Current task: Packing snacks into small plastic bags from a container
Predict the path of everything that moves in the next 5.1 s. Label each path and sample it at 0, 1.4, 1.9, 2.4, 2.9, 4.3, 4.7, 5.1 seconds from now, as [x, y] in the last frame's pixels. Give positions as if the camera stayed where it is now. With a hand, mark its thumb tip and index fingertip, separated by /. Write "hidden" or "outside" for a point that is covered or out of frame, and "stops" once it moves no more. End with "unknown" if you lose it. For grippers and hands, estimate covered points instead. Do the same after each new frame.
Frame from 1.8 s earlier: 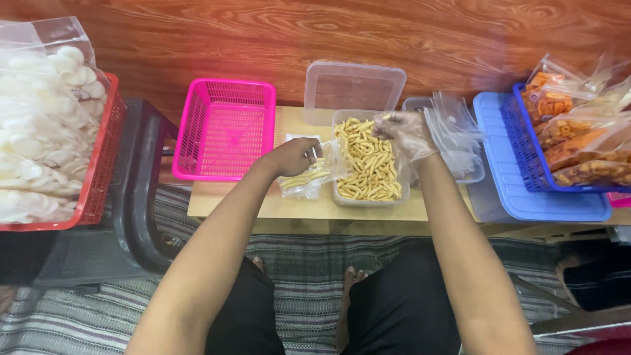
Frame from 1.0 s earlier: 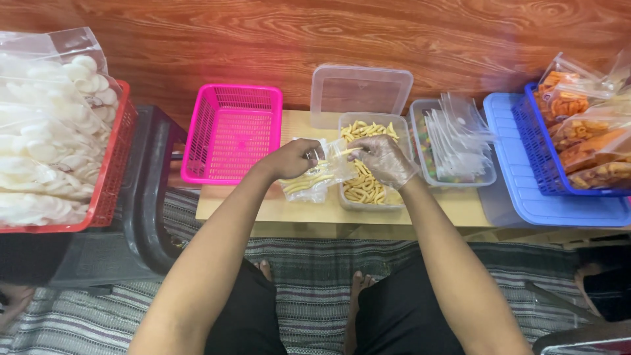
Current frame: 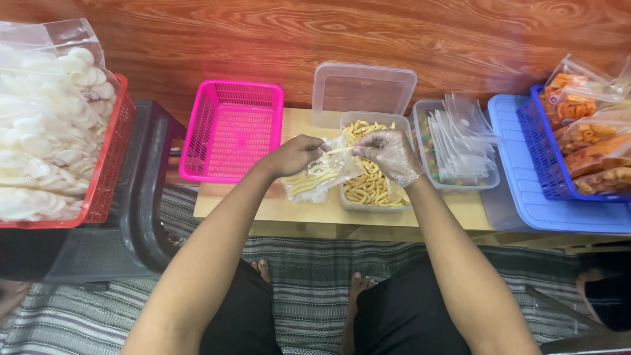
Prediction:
small clear zip bag of yellow snack sticks: [321, 171] [314, 174] [318, 176] [321, 178] [336, 158] [328, 152] stops
yellow snack stick: hidden hidden hidden hidden hidden [375, 133] [360, 138] [352, 146]
left hand: [321, 153]/[329, 156] [324, 163]/[325, 161] [331, 163]/[332, 162] [333, 166]/[333, 165] [336, 193]/[334, 137] [322, 180]/[321, 139] stops
right hand: [353, 153]/[353, 142] [341, 161]/[341, 155] [334, 166]/[337, 164] [339, 160]/[344, 161] [344, 152]/[344, 146] [368, 137]/[375, 127] [358, 143]/[364, 132] [349, 152]/[355, 140]

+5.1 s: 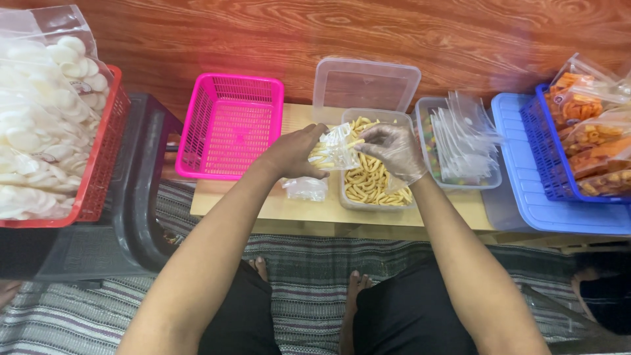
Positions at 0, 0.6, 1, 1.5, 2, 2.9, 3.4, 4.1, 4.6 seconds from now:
small clear zip bag of yellow snack sticks: [331, 150] [335, 155] [321, 165] [318, 165] [314, 169] [312, 168] [315, 168] [343, 145] [329, 141]
yellow snack stick: [354, 144] [344, 143] [337, 145] [331, 146] [327, 150] [317, 147] hidden hidden hidden
left hand: [327, 178]/[326, 136] [334, 182]/[332, 140] [333, 149]/[332, 145] [330, 151]/[327, 147] [328, 156]/[327, 152] [326, 155]/[326, 150] [332, 157]/[333, 150] [327, 175]/[338, 122] [317, 173]/[323, 123]
right hand: [352, 150]/[357, 138] [349, 146]/[356, 134] [343, 150]/[350, 141] [340, 158]/[342, 144] [337, 164]/[339, 156] [341, 147]/[333, 146] [333, 156]/[327, 150] [362, 127]/[360, 128] [358, 175]/[361, 158]

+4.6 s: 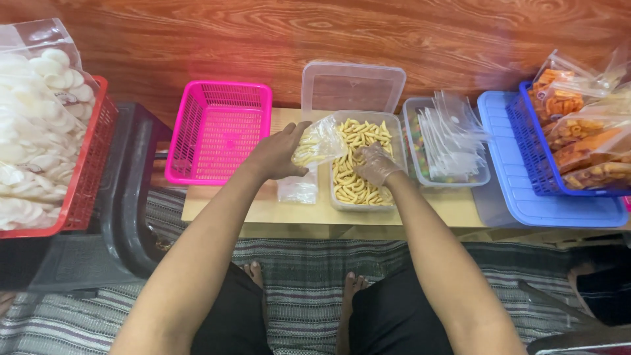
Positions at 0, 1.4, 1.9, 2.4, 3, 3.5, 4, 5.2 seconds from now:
small clear zip bag of yellow snack sticks: [317, 144] [318, 148] [317, 149] [321, 147] [318, 142] [318, 137] [322, 143] [312, 162]
curved yellow snack stick: hidden [349, 135] [346, 140] [342, 137] [328, 141] [358, 125] [336, 135] [322, 140]
left hand: [306, 175]/[310, 126] [304, 176]/[313, 130] [304, 177]/[314, 131] [307, 174]/[316, 129] [328, 164]/[328, 113] [325, 155]/[320, 113] [327, 166]/[326, 118] [322, 150]/[323, 143]
right hand: [349, 176]/[352, 160] [351, 135]/[356, 125] [349, 142]/[352, 131] [347, 135]/[347, 127] [333, 141]/[334, 132] [364, 125]/[367, 118] [339, 139]/[348, 130] [331, 149]/[342, 135]

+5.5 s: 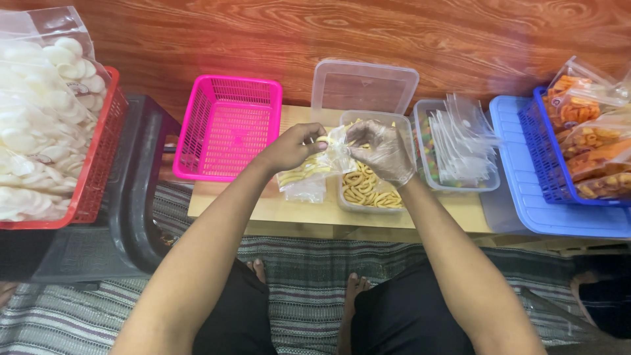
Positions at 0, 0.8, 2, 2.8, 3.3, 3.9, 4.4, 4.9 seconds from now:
left hand: [325, 146]/[326, 144] [329, 151]/[329, 148] [330, 151]/[335, 149] [334, 137]/[333, 139] [322, 139]/[328, 140] [320, 152]/[327, 140] [322, 155]/[331, 142] [314, 179]/[316, 164]
right hand: [345, 150]/[348, 133] [345, 159]/[346, 140] [331, 153]/[334, 138] [340, 153]/[348, 120] [335, 153]/[340, 123] [331, 159]/[335, 136] [332, 160]/[336, 136] [345, 146]/[347, 134]

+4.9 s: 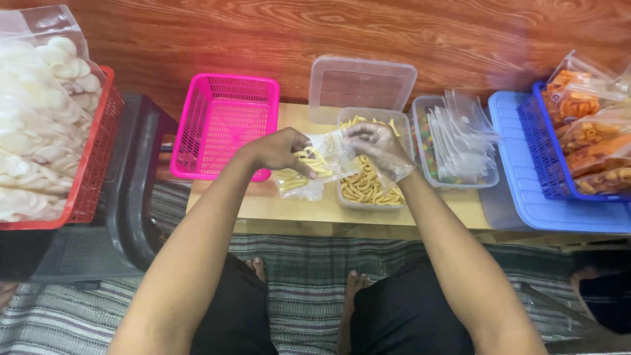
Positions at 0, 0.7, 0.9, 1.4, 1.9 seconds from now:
right hand: [343, 144]/[345, 132] [359, 165]/[354, 162] [359, 166]/[358, 166] [360, 141]/[361, 131] [354, 145]/[354, 143]

